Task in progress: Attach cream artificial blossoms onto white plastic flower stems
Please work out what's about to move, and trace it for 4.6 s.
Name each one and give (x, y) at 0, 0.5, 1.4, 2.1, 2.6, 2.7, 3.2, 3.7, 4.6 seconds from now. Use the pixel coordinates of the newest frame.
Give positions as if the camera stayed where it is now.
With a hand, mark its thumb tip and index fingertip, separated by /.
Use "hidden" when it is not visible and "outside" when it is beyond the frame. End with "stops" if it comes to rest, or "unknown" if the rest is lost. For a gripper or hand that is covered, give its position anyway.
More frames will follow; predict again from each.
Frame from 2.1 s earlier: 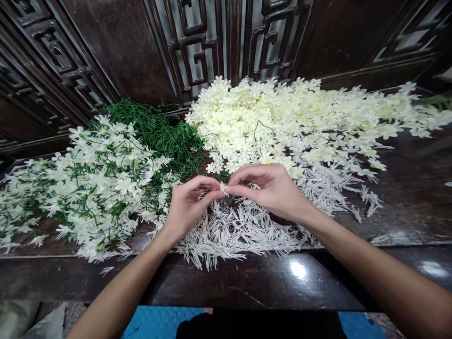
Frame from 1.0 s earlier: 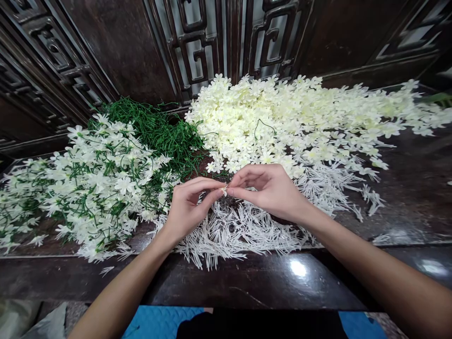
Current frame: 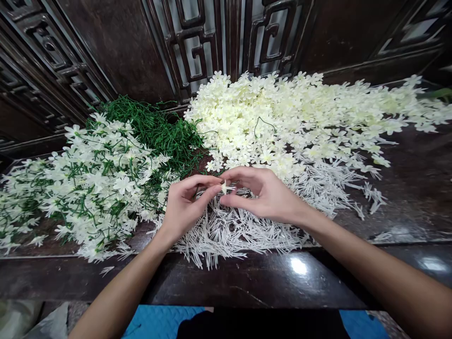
cream artificial blossom: (225, 187) (231, 177) (230, 178) (225, 184) (226, 183) (225, 183) (225, 186) (224, 190) (223, 194)
thin green plastic stem: hidden hidden (212, 182) (219, 187) (220, 186) (220, 186) (220, 186) hidden hidden
left hand: (221, 189)/(223, 183) (206, 186)/(206, 163) (215, 185)/(215, 183) (222, 191)/(224, 189) (218, 188)/(223, 184) (219, 188)/(223, 189) (221, 190)/(223, 197) (221, 192)/(225, 196) (218, 195)/(228, 199)
right hand: (223, 204)/(217, 182) (227, 181)/(230, 180) (231, 181)/(233, 182) (228, 187)/(226, 190) (230, 187)/(227, 190) (230, 187)/(227, 190) (232, 189)/(225, 190) (232, 191)/(225, 195) (232, 195)/(224, 200)

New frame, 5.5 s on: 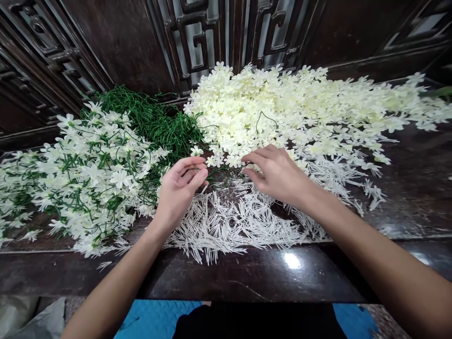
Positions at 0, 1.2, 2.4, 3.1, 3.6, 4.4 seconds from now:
cream artificial blossom: (197, 151) hidden (180, 162) (181, 161) (182, 163) (183, 167)
cream artificial blossom: hidden (227, 183) (220, 181) stops
left hand: (206, 172)/(205, 164) (227, 191)/(230, 188) (222, 186)/(224, 182) (221, 183)/(222, 178) stops
right hand: (247, 170)/(240, 167) (229, 184)/(227, 173) (246, 197)/(241, 195) (244, 195)/(241, 198) (241, 192)/(242, 197) (232, 187)/(232, 180)

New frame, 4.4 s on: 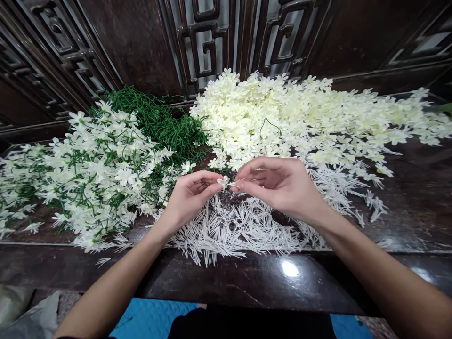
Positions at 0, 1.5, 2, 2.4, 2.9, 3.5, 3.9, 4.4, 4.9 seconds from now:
cream artificial blossom: (187, 168) (191, 165) (190, 154) (203, 156) (208, 162) (211, 163) (219, 174) stops
cream artificial blossom: (224, 182) (230, 190) (236, 179) (235, 178) (234, 180) (233, 180) (230, 185) (229, 189) (229, 191)
thin green plastic stem: hidden hidden (218, 170) (223, 186) (224, 185) (223, 181) (222, 183) (221, 181) (218, 182)
white plastic flower stem: (232, 185) hidden (243, 175) (250, 173) (241, 177) (239, 177) (236, 182) (235, 186) (236, 188)
left hand: (224, 188)/(225, 181) (228, 194)/(228, 186) (217, 183)/(220, 168) (222, 186)/(229, 183) (221, 187)/(225, 185) (216, 183)/(222, 187) (224, 189)/(226, 191) (224, 191)/(231, 194) (220, 193)/(235, 190)
right hand: (235, 190)/(235, 183) (226, 202)/(219, 190) (232, 183)/(233, 185) (233, 184)/(232, 181) (233, 188)/(230, 185) (234, 185)/(231, 187) (229, 188)/(229, 192) (230, 192)/(228, 195) (231, 195)/(228, 197)

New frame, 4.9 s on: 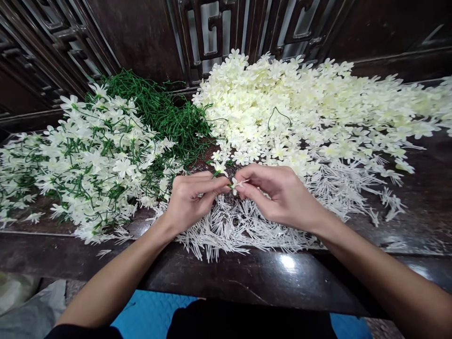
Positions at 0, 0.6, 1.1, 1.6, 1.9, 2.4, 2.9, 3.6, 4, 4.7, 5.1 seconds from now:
cream artificial blossom: (220, 169) (221, 172) (222, 168) (198, 140) (198, 136) (199, 128) (191, 139) hidden hidden hidden hidden
thin green plastic stem: (222, 175) (220, 179) (220, 175) (223, 167) (199, 159) (203, 154) hidden hidden hidden hidden hidden
white plastic flower stem: hidden hidden hidden hidden hidden hidden hidden (237, 172) (250, 143) hidden hidden
left hand: (224, 187)/(241, 185) (222, 188)/(233, 191) (224, 187)/(234, 184) (217, 172)/(211, 167) (191, 152)/(173, 165) (200, 159)/(195, 153) (195, 162)/(197, 147) (173, 169)/(197, 153) (198, 177)/(202, 182) (204, 169)/(216, 153) (212, 173)/(214, 159)
right hand: (237, 190)/(232, 192) (240, 190)/(235, 197) (234, 186)/(233, 192) (244, 167)/(243, 161) (290, 122)/(284, 123) (270, 141)/(269, 139) (256, 152)/(257, 152) (246, 180)/(233, 173) (263, 152)/(259, 138) (258, 164)/(255, 149) (264, 160)/(251, 158)

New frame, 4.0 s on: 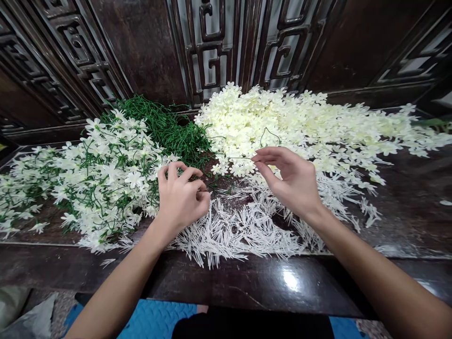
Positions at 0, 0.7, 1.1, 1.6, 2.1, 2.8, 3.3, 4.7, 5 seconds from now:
cream artificial blossom: hidden hidden hidden (251, 169) (231, 199) (221, 187) (229, 193) stops
white plastic flower stem: (245, 159) hidden hidden hidden hidden (232, 196) (234, 192) hidden hidden
left hand: (200, 188)/(204, 192) (208, 181)/(218, 167) (214, 184)/(215, 172) (209, 187)/(212, 174) (232, 198)/(234, 195) (226, 195)/(226, 184) (231, 203)/(233, 187) (229, 197)/(232, 186) (229, 196)/(231, 186)
right hand: (256, 167)/(253, 155) (253, 177)/(250, 163) (258, 173)/(247, 171) (250, 172)/(246, 164) (231, 198)/(230, 188) (237, 204)/(228, 197) (238, 196)/(233, 193) (239, 198)/(233, 198) (238, 198)/(232, 199)

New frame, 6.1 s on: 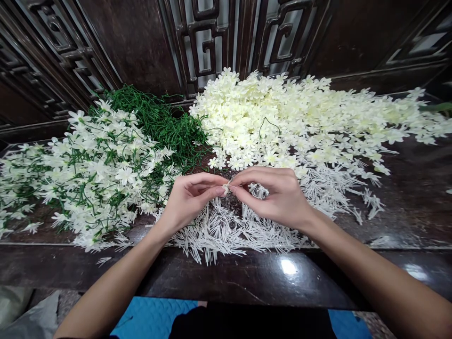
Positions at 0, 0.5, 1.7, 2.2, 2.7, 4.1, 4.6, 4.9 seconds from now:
cream artificial blossom: (226, 188) (228, 191) (229, 185) (235, 183) (235, 177) (234, 178) (232, 187) (231, 189)
thin green plastic stem: hidden hidden (208, 183) (156, 227) (179, 203) (222, 202) (223, 193) (223, 194)
left hand: (227, 193)/(230, 185) (229, 195)/(233, 190) (208, 191)/(212, 180) (193, 172)/(191, 171) (215, 177)/(216, 178) (223, 183)/(225, 183) (226, 186)/(227, 191) (227, 188)/(229, 194)
right hand: (235, 190)/(224, 193) (235, 191)/(226, 196) (230, 191)/(231, 190) (233, 186)/(235, 188) (235, 184)/(236, 180) (236, 184)/(233, 183) (234, 192)/(232, 196) (234, 191)/(232, 197)

